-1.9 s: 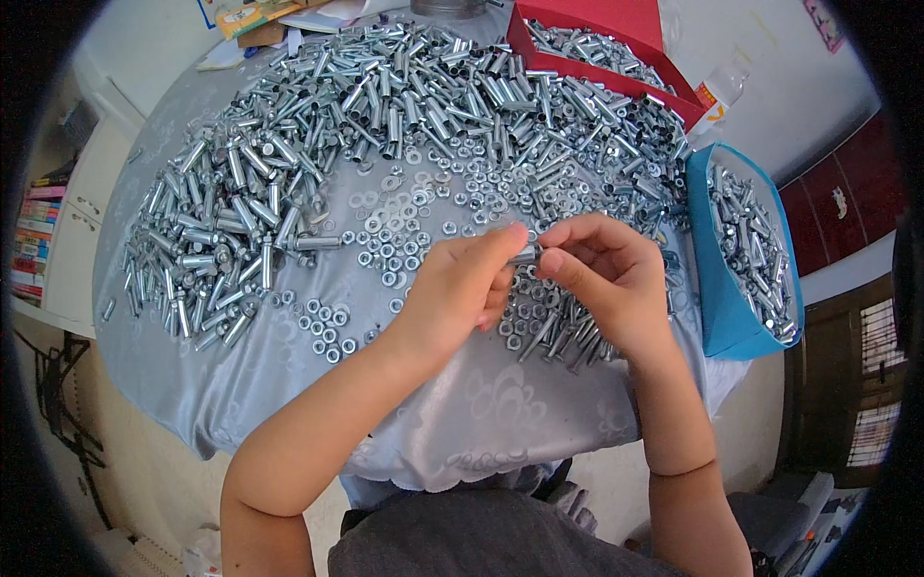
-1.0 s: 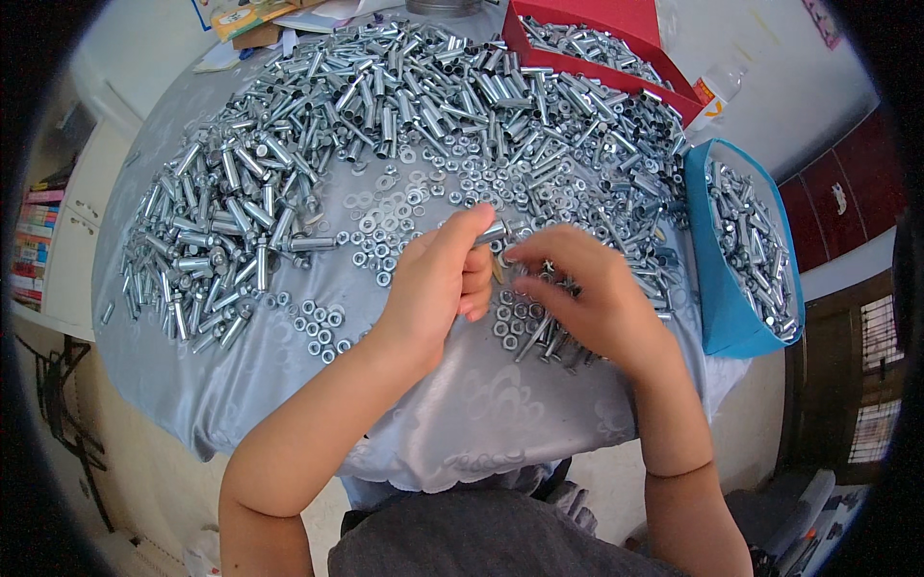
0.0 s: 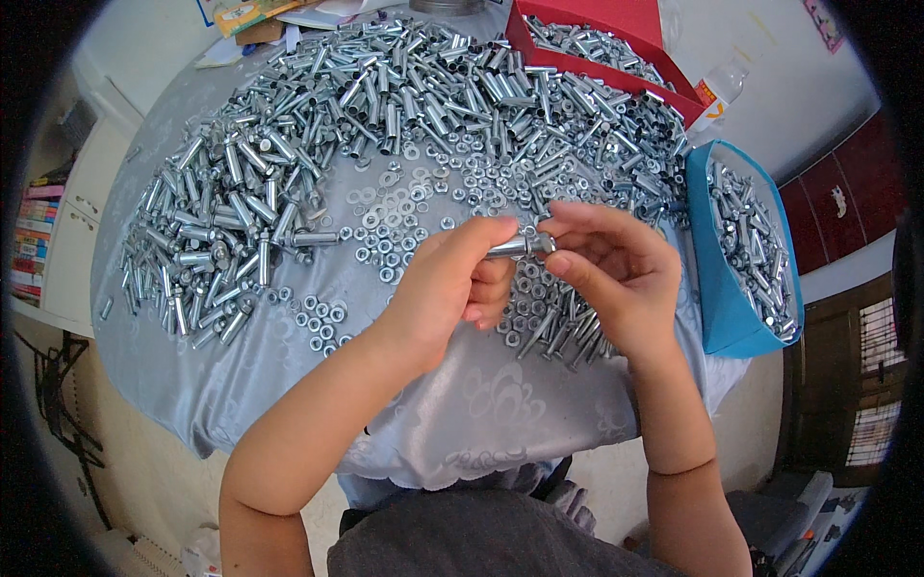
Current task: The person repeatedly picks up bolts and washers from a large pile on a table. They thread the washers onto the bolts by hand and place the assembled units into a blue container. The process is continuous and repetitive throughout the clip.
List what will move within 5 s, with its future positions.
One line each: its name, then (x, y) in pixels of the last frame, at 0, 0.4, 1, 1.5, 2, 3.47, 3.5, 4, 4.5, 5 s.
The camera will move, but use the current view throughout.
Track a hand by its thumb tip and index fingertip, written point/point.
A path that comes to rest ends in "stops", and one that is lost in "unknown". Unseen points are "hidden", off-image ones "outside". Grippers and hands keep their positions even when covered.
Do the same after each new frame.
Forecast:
silver sleeved anchor bolt: (511, 247) (518, 252) (523, 255) (529, 255) (527, 261) (537, 271) (536, 271) (539, 272) (540, 279) (540, 292)
silver hex nut: (547, 244) (554, 250) (559, 254) (560, 254) (552, 263) (560, 275) (558, 275) (560, 276) (559, 280) (563, 272)
left hand: (500, 212)/(455, 274) (507, 216)/(460, 280) (511, 220)/(466, 284) (518, 221)/(487, 291) (516, 232)/(486, 295) (527, 241)/(504, 305) (526, 241)/(502, 305) (529, 237)/(496, 307) (527, 240)/(503, 317) (557, 307)/(517, 293)
right hand: (552, 267)/(556, 213) (554, 273)/(555, 232) (557, 272)/(559, 235) (581, 269)/(574, 257) (545, 290)/(549, 257) (544, 296)/(553, 260) (545, 292)/(554, 256) (540, 292)/(551, 273) (544, 291)/(548, 273) (562, 242)/(563, 307)

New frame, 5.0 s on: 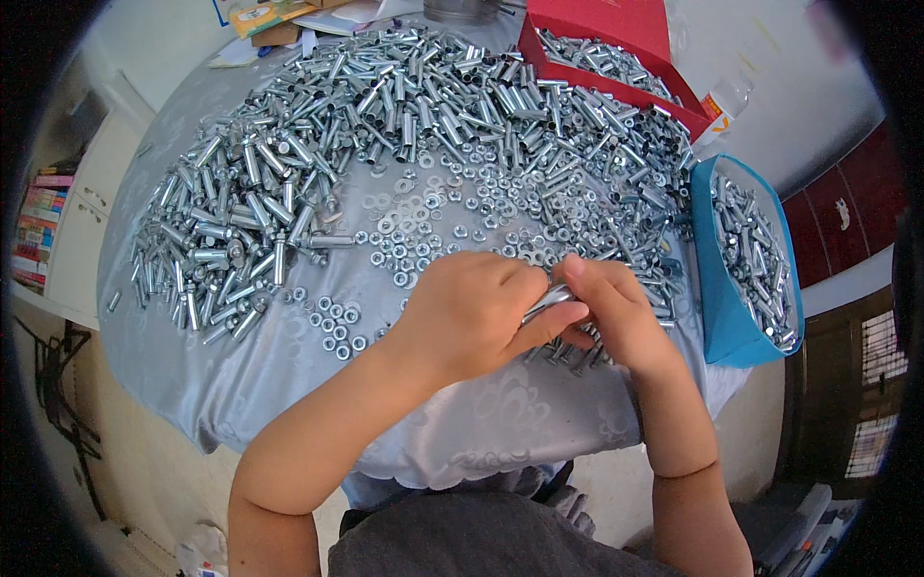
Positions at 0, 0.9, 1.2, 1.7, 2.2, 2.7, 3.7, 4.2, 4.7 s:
silver sleeved anchor bolt: (549, 299) (560, 266) hidden hidden hidden hidden hidden hidden hidden
silver sleeved anchor bolt: hidden hidden hidden hidden hidden hidden (526, 193) (536, 226) (583, 240)
left hand: (564, 314)/(526, 299) (555, 285)/(545, 251) (215, 102)/(281, 91) (407, 127)/(460, 172) (555, 318)/(530, 307) (545, 351)/(528, 339) (531, 229)/(518, 163) (545, 256)/(539, 178) (554, 278)/(565, 238)
right hand: (571, 251)/(570, 314) (596, 237)/(589, 299) (612, 228)/(613, 278) (632, 205)/(625, 239) (640, 241)/(641, 218) (648, 239)/(649, 229) (556, 288)/(558, 257) (552, 284)/(554, 260) (577, 253)/(585, 217)

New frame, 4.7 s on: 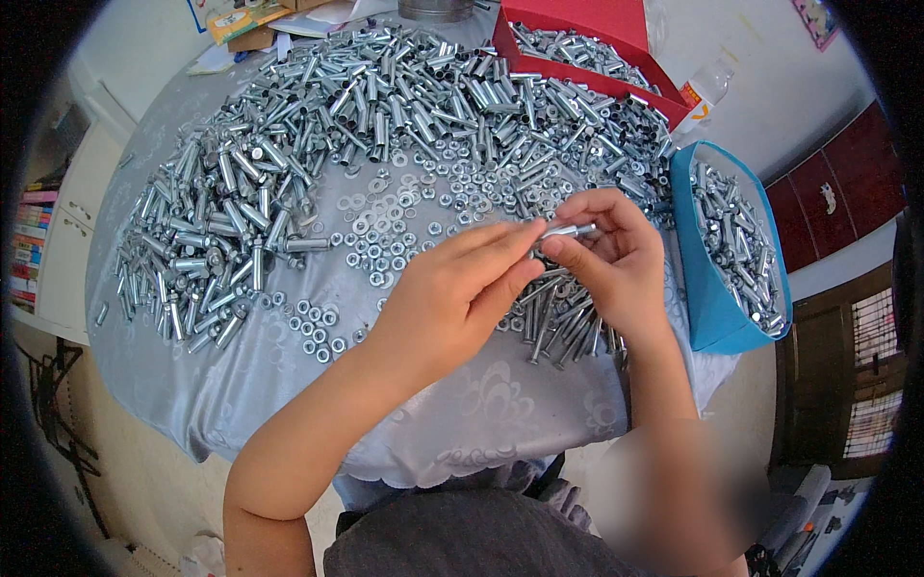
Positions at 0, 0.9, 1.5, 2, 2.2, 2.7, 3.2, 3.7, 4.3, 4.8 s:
silver sleeved anchor bolt: (559, 232) (535, 255) (518, 250) (471, 206) (481, 213) (514, 242) (544, 275) (527, 247) (521, 237) (526, 243)
silver flat washer: hidden hidden hidden hidden (511, 247) (545, 241) (582, 278) (545, 247) (542, 237) (547, 243)
left hand: (530, 271)/(540, 231) (524, 254)/(496, 284) (502, 231)/(484, 275) (446, 187)/(433, 250) (457, 190)/(441, 253) (493, 214)/(486, 280) (521, 236)/(494, 305) (506, 225)/(482, 287) (495, 200)/(477, 278) (504, 207)/(484, 283)
right hand: (553, 245)/(560, 209) (555, 237)/(543, 225) (570, 234)/(556, 218) (520, 261)/(518, 242) (523, 254)/(526, 240) (551, 238)/(549, 221) (583, 271)/(566, 258) (552, 253)/(548, 237) (547, 258)/(545, 245) (544, 266)/(547, 252)

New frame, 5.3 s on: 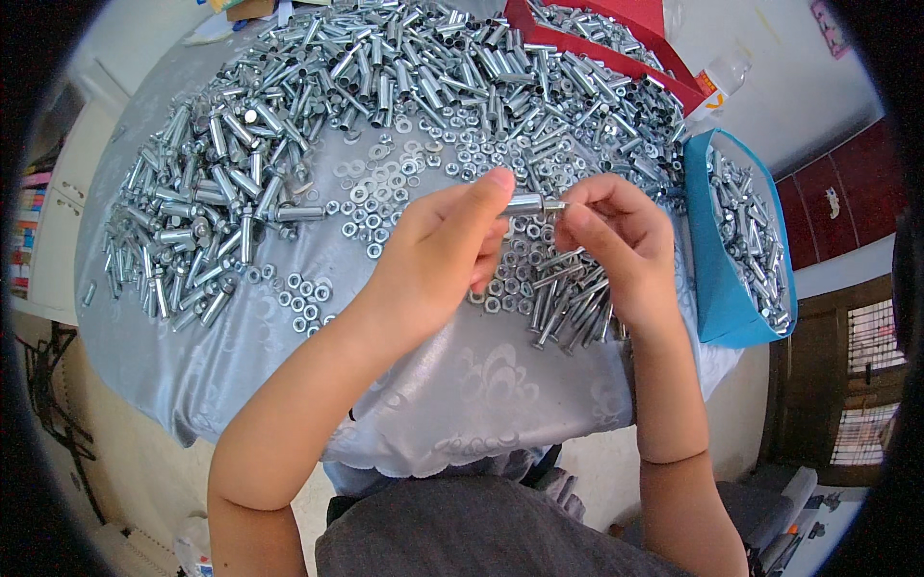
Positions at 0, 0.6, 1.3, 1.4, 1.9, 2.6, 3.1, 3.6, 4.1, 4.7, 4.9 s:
silver sleeved anchor bolt: (524, 203) (528, 212) (521, 208) (516, 201) (523, 210) (515, 203) (510, 201) (509, 210) (513, 214) (537, 242) (537, 248)
silver flat washer: (543, 205) (545, 211) (543, 207) (536, 201) (542, 210) (533, 204) (528, 202) (529, 212) (535, 217) (560, 245) (561, 252)
silver hex nut: hidden hidden hidden hidden hidden hidden (518, 269) (557, 216) (563, 224) (577, 249) (578, 258)
left hand: (503, 172)/(478, 247) (514, 177)/(478, 244) (500, 170)/(470, 241) (491, 162)/(466, 234) (504, 175)/(470, 244) (499, 169)/(466, 236) (491, 165)/(462, 228) (483, 173)/(458, 232) (495, 177)/(462, 240) (517, 193)/(499, 270) (521, 197)/(494, 271)
right hand: (570, 216)/(566, 208) (567, 218)/(562, 199) (565, 224)/(566, 203) (557, 231)/(556, 214) (533, 260)/(536, 251) (543, 262)/(543, 242) (536, 276)/(540, 259) (565, 226)/(564, 202) (569, 225)/(560, 203) (584, 241)/(568, 241) (584, 248)/(569, 241)

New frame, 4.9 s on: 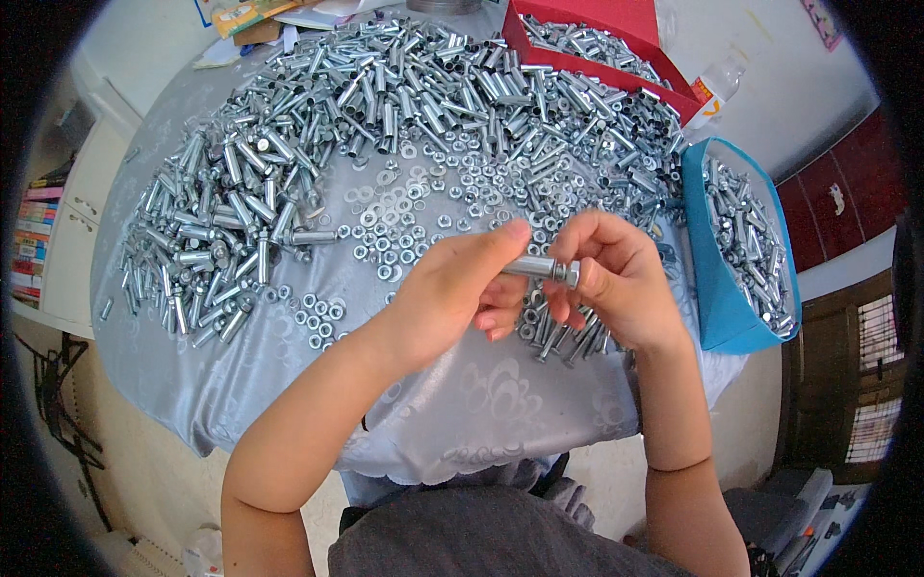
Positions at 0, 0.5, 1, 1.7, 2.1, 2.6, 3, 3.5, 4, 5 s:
silver sleeved anchor bolt: (534, 267) (525, 252) (539, 256) (535, 254) (540, 258) (543, 252) (542, 255) (543, 260) (537, 246) (547, 250)
silver hex nut: (573, 274) (550, 255) (553, 256) (558, 257) (563, 262) (565, 253) (562, 256) (565, 261) (569, 254) (568, 254)
left hand: (518, 220)/(495, 288) (506, 211)/(486, 279) (519, 228)/(509, 285) (515, 224)/(509, 279) (518, 230)/(510, 287) (520, 223)/(508, 283) (520, 229)/(517, 279) (522, 231)/(513, 287) (532, 243)/(525, 251) (534, 261)/(532, 235)
right hand: (578, 265)/(565, 258) (551, 270)/(555, 256) (548, 286)/(555, 250) (554, 283)/(561, 248) (546, 290)/(559, 242) (557, 294)/(565, 241) (530, 303)/(614, 166) (545, 298)/(565, 247) (543, 271)/(551, 235) (547, 265)/(547, 249)

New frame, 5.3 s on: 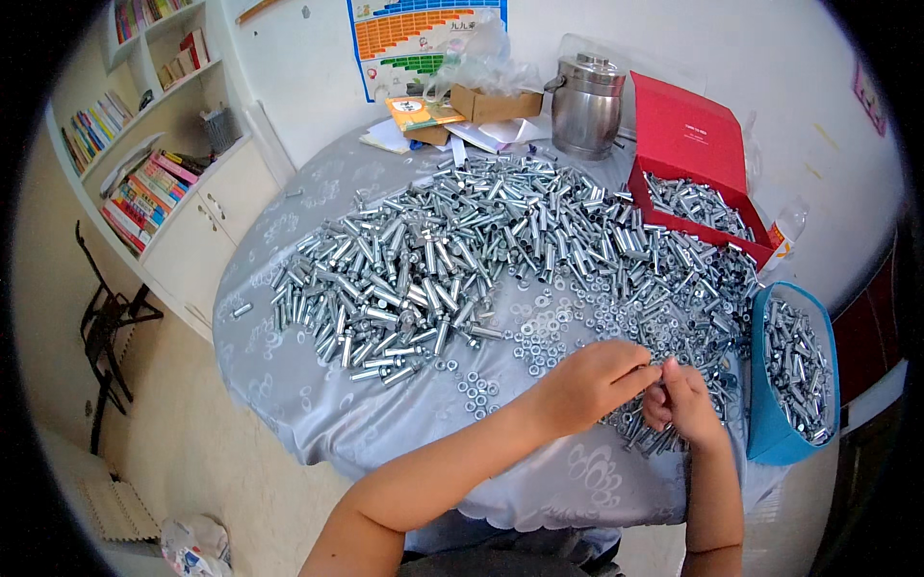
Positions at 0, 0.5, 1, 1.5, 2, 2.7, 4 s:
silver sleeved anchor bolt: (654, 369) (647, 379) (640, 377) (632, 375) (637, 397) (625, 317) hidden
silver hex nut: (660, 376) (661, 380) (654, 379) (647, 379) (642, 352) (634, 314) hidden
left hand: (636, 388)/(653, 372) (644, 365)/(625, 386) (637, 381)/(610, 387) (632, 345)/(609, 376) (633, 368)/(608, 385) (615, 318)/(612, 349) (533, 263)/(564, 292)
right hand: (670, 358)/(658, 400) (653, 386)/(650, 379) (648, 368)/(646, 404) (639, 390)/(646, 376) (641, 399)/(638, 395) (701, 335)/(690, 356) (717, 323)/(706, 337)

